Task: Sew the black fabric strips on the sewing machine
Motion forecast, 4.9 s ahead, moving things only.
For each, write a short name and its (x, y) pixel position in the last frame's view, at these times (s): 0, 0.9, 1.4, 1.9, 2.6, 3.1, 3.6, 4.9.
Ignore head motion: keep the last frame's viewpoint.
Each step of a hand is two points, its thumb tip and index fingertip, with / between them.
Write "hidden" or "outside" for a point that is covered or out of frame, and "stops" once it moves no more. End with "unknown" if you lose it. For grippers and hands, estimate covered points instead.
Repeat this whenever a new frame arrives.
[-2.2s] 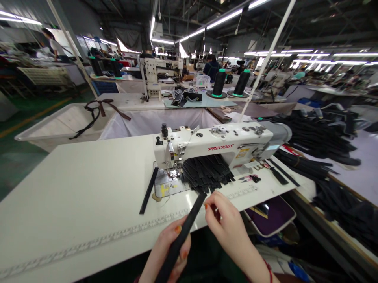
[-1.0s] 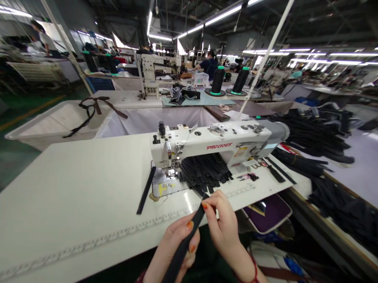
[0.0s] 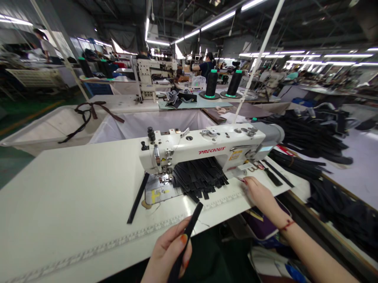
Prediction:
black fabric strip: (184, 240) (184, 244) (183, 241) (185, 240) (181, 236) (182, 240) (185, 232) (177, 240)
pink thread snips: (243, 181) (200, 230) (212, 223) (198, 243) (203, 240) (196, 240) (211, 225) (192, 242)
left hand: (186, 231)/(193, 218) (184, 235)/(192, 221) (184, 234)/(192, 219) (190, 245)/(188, 221) (186, 239)/(184, 220) (182, 242)/(187, 220) (185, 239)/(193, 219) (180, 230)/(186, 239)
right hand: (247, 185)/(240, 183) (208, 232)/(203, 226) (219, 223)/(209, 222) (200, 238)/(188, 225) (196, 238)/(201, 249) (193, 233)/(189, 238) (204, 222)/(208, 236) (187, 240)/(194, 256)

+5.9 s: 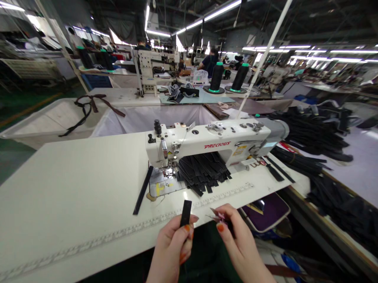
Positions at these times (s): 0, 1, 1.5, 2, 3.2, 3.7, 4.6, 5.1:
black fabric strip: (184, 226) (187, 228) (188, 228) (187, 228) (191, 228) (188, 228) (189, 236) (193, 228)
pink thread snips: (220, 219) (208, 221) (208, 221) (208, 222) (208, 225) (220, 209) (206, 219) (208, 236)
left hand: (192, 223)/(195, 222) (198, 225)/(199, 230) (198, 225)/(199, 226) (198, 223)/(199, 226) (199, 227)/(195, 211) (195, 223)/(194, 215) (196, 223)/(200, 243) (200, 227)/(204, 234)
right hand: (219, 223)/(215, 213) (210, 226)/(207, 218) (210, 225)/(208, 218) (209, 225)/(207, 218) (202, 229)/(201, 223) (218, 211)/(218, 200) (204, 224)/(203, 218) (207, 228)/(196, 219)

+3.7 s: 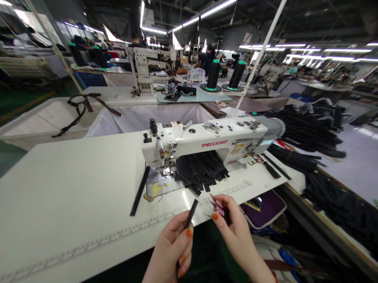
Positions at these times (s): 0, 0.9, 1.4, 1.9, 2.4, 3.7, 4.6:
black fabric strip: (186, 228) (187, 237) (191, 229) (193, 231) (184, 235) (193, 234) (191, 232)
pink thread snips: (218, 208) (204, 219) (206, 236) (207, 247) (229, 207) (213, 218) (212, 222)
left hand: (192, 224)/(192, 215) (194, 224)/(198, 243) (198, 227)/(202, 234) (200, 230)/(204, 249) (190, 223)/(195, 244) (198, 223)/(199, 214) (198, 225)/(202, 231)
right hand: (216, 210)/(216, 199) (202, 224)/(201, 218) (205, 227)/(194, 219) (207, 228)/(201, 234) (218, 203)/(214, 209) (217, 221)/(210, 219) (210, 225)/(205, 215)

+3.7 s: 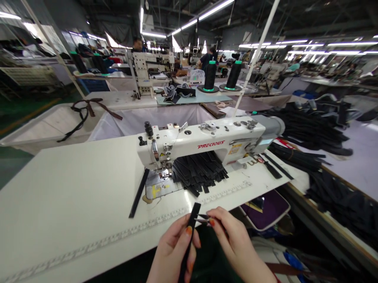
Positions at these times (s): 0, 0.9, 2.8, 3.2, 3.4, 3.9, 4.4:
black fabric strip: (188, 236) (183, 234) hidden (154, 197) (152, 196) (153, 188) (154, 186)
black fabric strip: (139, 193) (139, 193) (132, 189) (135, 195) (123, 199) (121, 190) (121, 190)
pink thread snips: (209, 220) (207, 224) (249, 173) stops
left hand: (193, 225)/(196, 215) (193, 227)/(198, 233) (140, 202)/(148, 198) (133, 209)/(143, 200) (122, 212)/(132, 204) (154, 198)/(160, 186) (155, 197)/(160, 185)
right hand: (213, 223)/(206, 221) (205, 226)/(201, 217) unknown

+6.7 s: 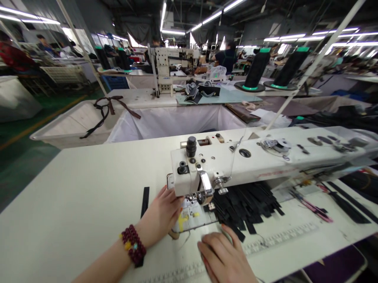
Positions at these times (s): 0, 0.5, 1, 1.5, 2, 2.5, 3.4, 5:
black fabric strip: hidden (173, 180) (84, 211) (86, 220) stops
black fabric strip: (144, 212) (142, 225) (176, 268) (193, 238) (192, 227) (194, 230) (190, 215) hidden
left hand: (180, 205)/(183, 206) (170, 180)/(170, 177) (93, 232)/(106, 216) (180, 242)/(188, 220) (183, 225)/(188, 206) (185, 229)/(190, 209) (183, 218)/(185, 209) unknown
right hand: (206, 253)/(199, 246) (129, 274)/(126, 252) outside (204, 271)/(192, 252) (200, 249)/(189, 235) (196, 259)/(193, 241) (190, 246)/(192, 231) (213, 257)/(204, 253)

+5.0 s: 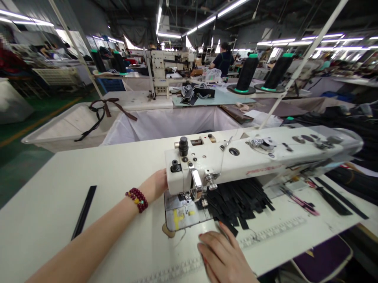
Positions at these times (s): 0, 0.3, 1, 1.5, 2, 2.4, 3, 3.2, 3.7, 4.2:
black fabric strip: hidden (158, 208) (182, 250) (188, 245) (189, 235) (189, 235) (189, 231) (188, 223) (186, 211) (184, 203)
right hand: (207, 252)/(199, 248) (208, 256)/(199, 250) (195, 280)/(186, 265) outside/(189, 268) (201, 273)/(191, 255) (202, 271)/(190, 254) (196, 282)/(193, 256) (195, 266)/(190, 244) (190, 239)/(188, 226) (187, 223)/(184, 213)

